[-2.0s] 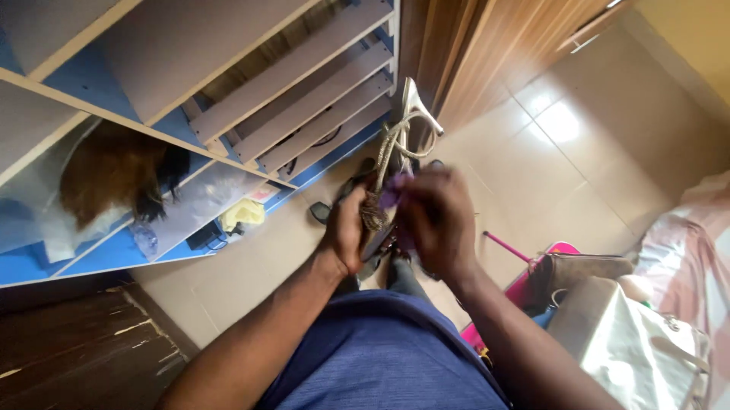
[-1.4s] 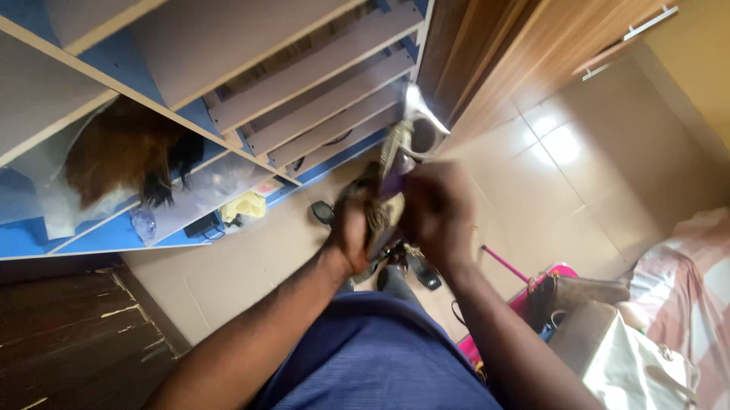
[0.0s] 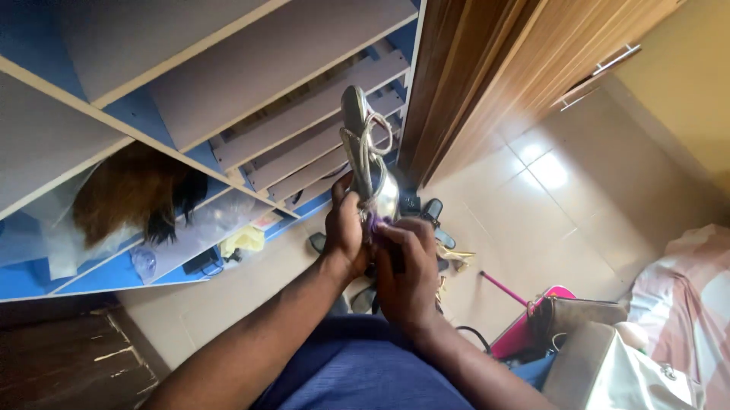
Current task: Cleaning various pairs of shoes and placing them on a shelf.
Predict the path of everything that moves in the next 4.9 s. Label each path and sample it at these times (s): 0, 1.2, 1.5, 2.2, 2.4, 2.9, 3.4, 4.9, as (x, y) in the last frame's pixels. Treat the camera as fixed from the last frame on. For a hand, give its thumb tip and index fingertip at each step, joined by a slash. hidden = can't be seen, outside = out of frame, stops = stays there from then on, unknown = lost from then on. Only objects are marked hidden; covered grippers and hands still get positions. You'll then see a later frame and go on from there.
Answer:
silver high-heeled shoe: (371, 171) (386, 179) (409, 165) (395, 179) (397, 195) (400, 200) (403, 197) (374, 208)
purple cloth: (378, 225) (448, 273) (405, 216) (418, 217) (442, 259) (450, 220) (445, 238) (428, 220)
left hand: (361, 192)/(365, 169) (356, 166)/(394, 156) (397, 187)/(408, 172) (407, 207)/(399, 184) (415, 212)/(411, 200) (424, 221)/(423, 203) (407, 227)/(413, 190) (376, 223)/(376, 189)
right hand: (387, 236)/(390, 222) (463, 252)/(472, 235) (420, 224)/(425, 210) (433, 225)/(440, 213) (460, 217)/(464, 211) (464, 214)/(470, 209) (472, 214)/(472, 207) (431, 228)/(433, 222)

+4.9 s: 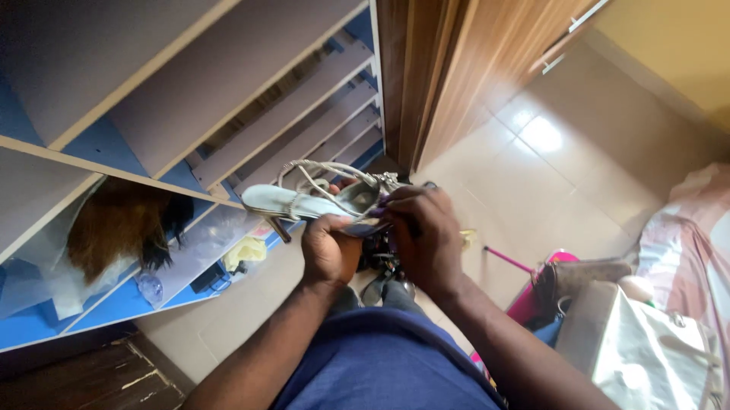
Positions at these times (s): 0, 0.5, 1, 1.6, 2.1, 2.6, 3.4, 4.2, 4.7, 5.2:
silver high-heeled shoe: (336, 207) (351, 207) (347, 210) (347, 207) (326, 181) (352, 194) (365, 188) (343, 198) (353, 208) (371, 240)
purple cloth: (386, 212) (468, 237) (417, 227) (423, 224) (442, 251) (430, 179) (429, 200) (380, 237) (378, 242) (455, 194)
left hand: (340, 222)/(337, 188) (339, 215)/(342, 179) (346, 219)/(353, 179) (344, 216)/(355, 184) (313, 187)/(315, 158) (363, 189)/(376, 169) (364, 193)/(378, 176) (336, 174)/(348, 152) (356, 189)/(371, 160) (357, 201)/(389, 202)
right hand: (391, 220)/(389, 213) (490, 201)/(493, 194) (426, 230)/(424, 221) (428, 211)/(447, 211) (436, 244)/(443, 228) (442, 186)/(442, 163) (434, 197)/(431, 194) (389, 249)/(387, 236) (388, 244)/(384, 239) (458, 173)/(460, 164)

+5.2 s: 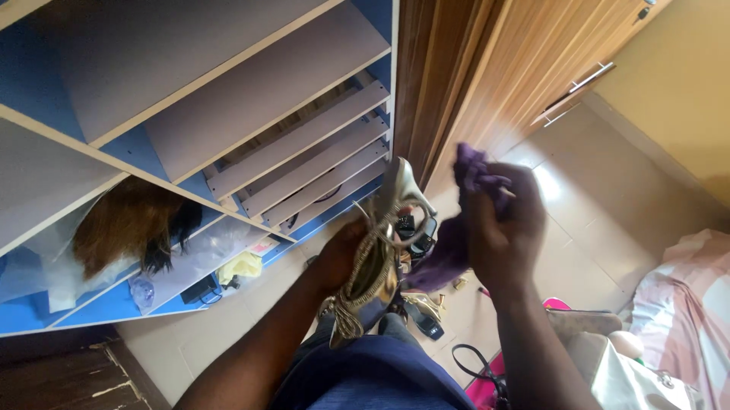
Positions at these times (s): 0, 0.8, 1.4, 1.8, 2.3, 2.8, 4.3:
silver high-heeled shoe: (376, 256) (382, 272) (384, 226) (351, 216) (349, 207) (345, 183) (361, 177)
purple cloth: (462, 216) (435, 235) (451, 244) (375, 293) (381, 270) (390, 247) (385, 207)
left hand: (366, 218)/(396, 221) (379, 236)/(398, 232) (381, 229)/(372, 205) (339, 202)/(362, 211) (341, 191)/(364, 206) (353, 190)/(361, 191) (367, 202)/(362, 177)
right hand: (466, 197)/(468, 188) (447, 186)/(436, 179) (425, 257)/(425, 241) (375, 296)/(378, 268) (388, 259)/(387, 243) (383, 253)/(385, 236) (379, 215)/(388, 210)

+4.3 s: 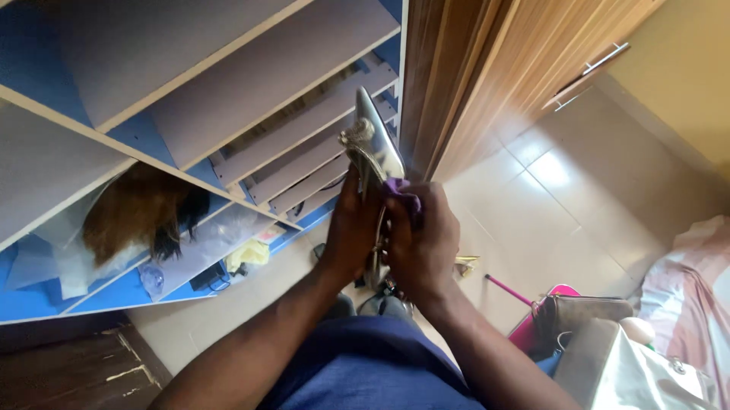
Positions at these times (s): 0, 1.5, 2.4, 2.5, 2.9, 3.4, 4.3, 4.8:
silver high-heeled shoe: (376, 165) (378, 181) (383, 179) (387, 172) (391, 179) (376, 161) (382, 188) (392, 259)
purple cloth: (401, 196) (397, 237) (405, 224) (398, 226) (401, 229) (398, 233) (419, 262) (472, 244)
left hand: (382, 190)/(377, 165) (385, 198)/(374, 167) (387, 185)/(377, 162) (388, 188)/(378, 162) (392, 202)/(389, 173) (377, 172)/(362, 142) (362, 199)/(346, 183) (408, 260)/(410, 229)
right hand: (395, 203)/(405, 199) (404, 243)/(406, 236) (393, 228)/(397, 218) (395, 229)/(399, 221) (404, 229)/(404, 220) (389, 242)/(396, 236) (436, 216)/(442, 216) (478, 187)/(474, 190)

